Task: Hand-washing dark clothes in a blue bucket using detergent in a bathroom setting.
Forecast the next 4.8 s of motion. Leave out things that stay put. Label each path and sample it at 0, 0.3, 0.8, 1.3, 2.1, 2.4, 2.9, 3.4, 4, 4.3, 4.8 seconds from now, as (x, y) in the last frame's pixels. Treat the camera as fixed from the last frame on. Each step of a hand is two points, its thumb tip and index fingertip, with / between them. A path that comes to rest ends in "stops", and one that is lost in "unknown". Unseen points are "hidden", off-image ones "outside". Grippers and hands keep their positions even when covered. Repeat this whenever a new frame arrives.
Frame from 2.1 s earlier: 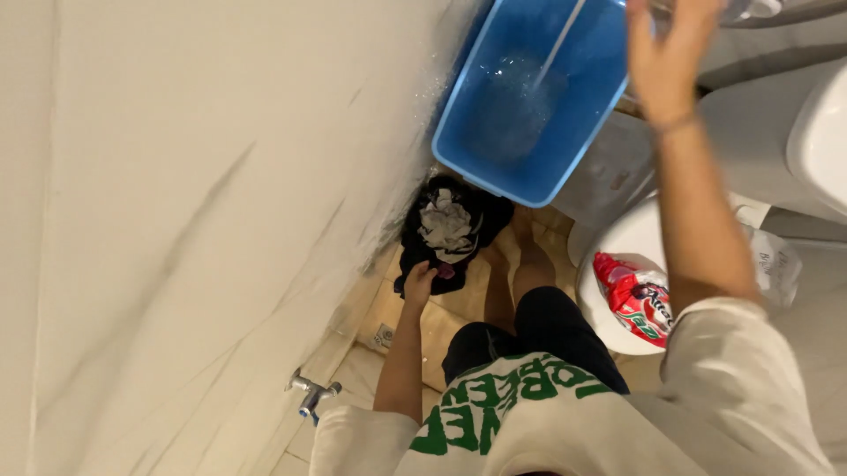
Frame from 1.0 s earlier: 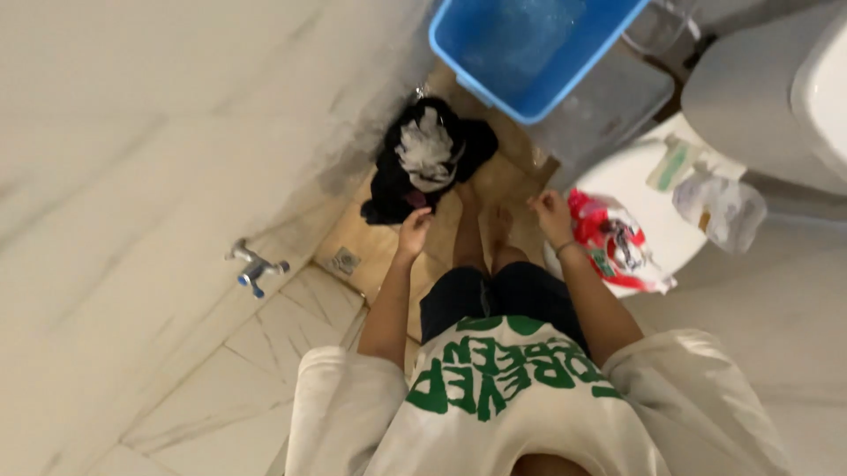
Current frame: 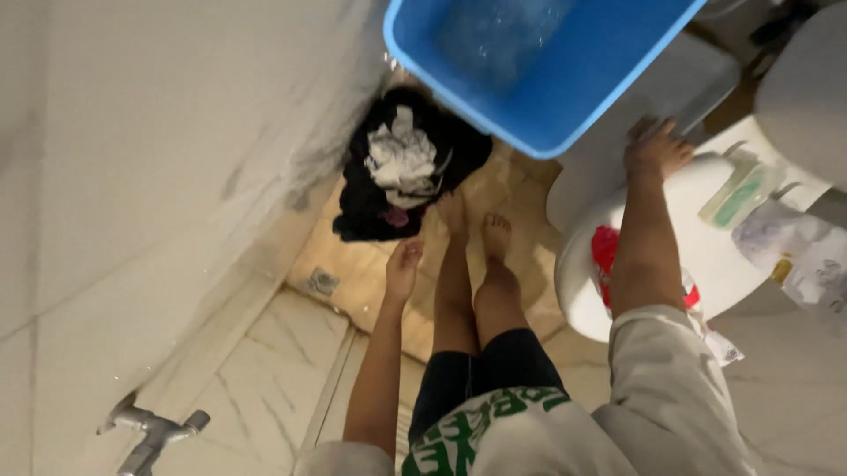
clear plastic lid: (642, 112) (632, 110) (588, 163) (524, 279) (332, 364) (323, 333) (313, 310) (318, 292) (315, 282) (324, 290) (319, 292)
chrome tap handle with blue cap: (135, 465) (135, 465) (135, 465) (135, 465) (135, 465) (135, 465) outside outside stops
left hand: (419, 246)/(421, 234) (425, 247)/(425, 233) (430, 253)/(430, 237) (378, 307)/(363, 295) (356, 412)/(340, 394) (356, 413)/(343, 396) (356, 394)/(341, 382) (366, 384)/(356, 374) stops
right hand: (634, 131)/(676, 114) (639, 139)/(669, 115) (625, 172)/(644, 154) (640, 278)/(642, 250) (401, 343)/(356, 299) (203, 467)/(141, 472) (159, 406)/(156, 423) (301, 315)/(268, 288) (337, 302)/(317, 286) (321, 330)/(305, 306) (334, 349)/(313, 333)

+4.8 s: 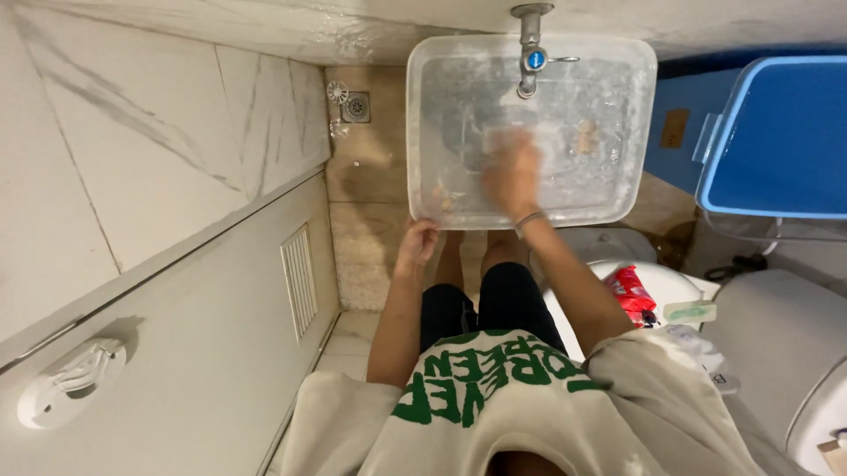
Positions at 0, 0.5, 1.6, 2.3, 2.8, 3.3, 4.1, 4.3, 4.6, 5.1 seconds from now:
clear plastic lid: (527, 135) (517, 145) (476, 163) (487, 158) (509, 156) (516, 150) (542, 188) (546, 177) (546, 171) (543, 163)
left hand: (434, 220)/(427, 202) (428, 223)/(421, 204) (526, 189)/(533, 145) (435, 180)/(429, 154) (405, 175)/(404, 171) (411, 187)/(413, 166) (429, 173)/(437, 188) (425, 163)/(430, 177) (424, 159)/(422, 167) (420, 185)/(417, 159)
right hand: (479, 175)/(484, 150) (558, 148)/(597, 121) (571, 196)/(567, 197) (568, 199)/(563, 194) (602, 183)/(596, 182) (616, 162)/(623, 168) (640, 211)/(642, 217) (651, 205)/(650, 215) (659, 195)/(656, 201) (648, 194)/(641, 200)

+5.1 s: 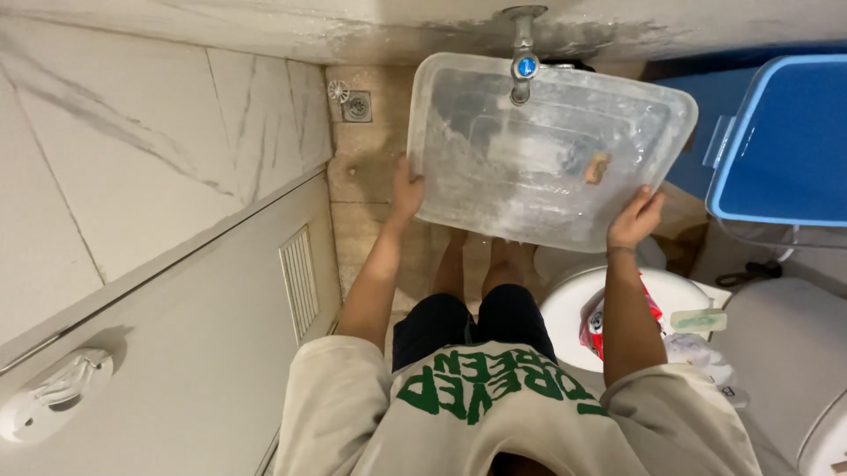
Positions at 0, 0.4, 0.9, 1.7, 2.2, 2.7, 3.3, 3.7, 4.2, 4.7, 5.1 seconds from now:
clear plastic lid: (540, 152) (520, 144) (516, 176) (536, 180) (534, 171) (525, 170) (500, 186) (549, 168) (620, 189) (616, 215) (781, 226)
left hand: (416, 174)/(413, 148) (410, 168)/(407, 151) (406, 173)/(406, 172) (415, 172)/(422, 171) (407, 166)/(410, 161) (402, 159)/(408, 165) (397, 178)/(398, 176) (425, 146)/(423, 152) (483, 133)/(481, 127) (521, 131)/(528, 113) (560, 123)/(560, 120)
right hand: (648, 183)/(641, 190) (613, 169)/(610, 172) (611, 194)/(609, 200) (646, 198)/(653, 198) (645, 196)/(654, 194) (624, 196)/(623, 199) (587, 211)/(589, 211) (654, 199)/(653, 200) (678, 277)/(715, 258) (628, 325)/(684, 302) outside

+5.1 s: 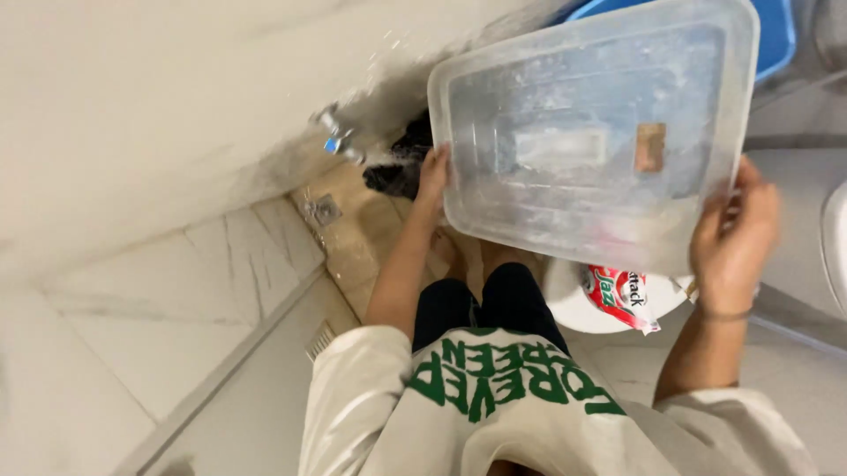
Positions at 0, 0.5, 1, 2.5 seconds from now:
clear plastic lid: (582, 143) (679, 69) (709, 6) (699, 28)
left hand: (448, 148)/(452, 145) (539, 115)/(535, 114) (550, 96)/(545, 99) (369, 164)/(378, 152)
right hand: (717, 196)/(729, 170) (752, 89)/(785, 62) (742, 26)/outside (438, 173)/(430, 169)

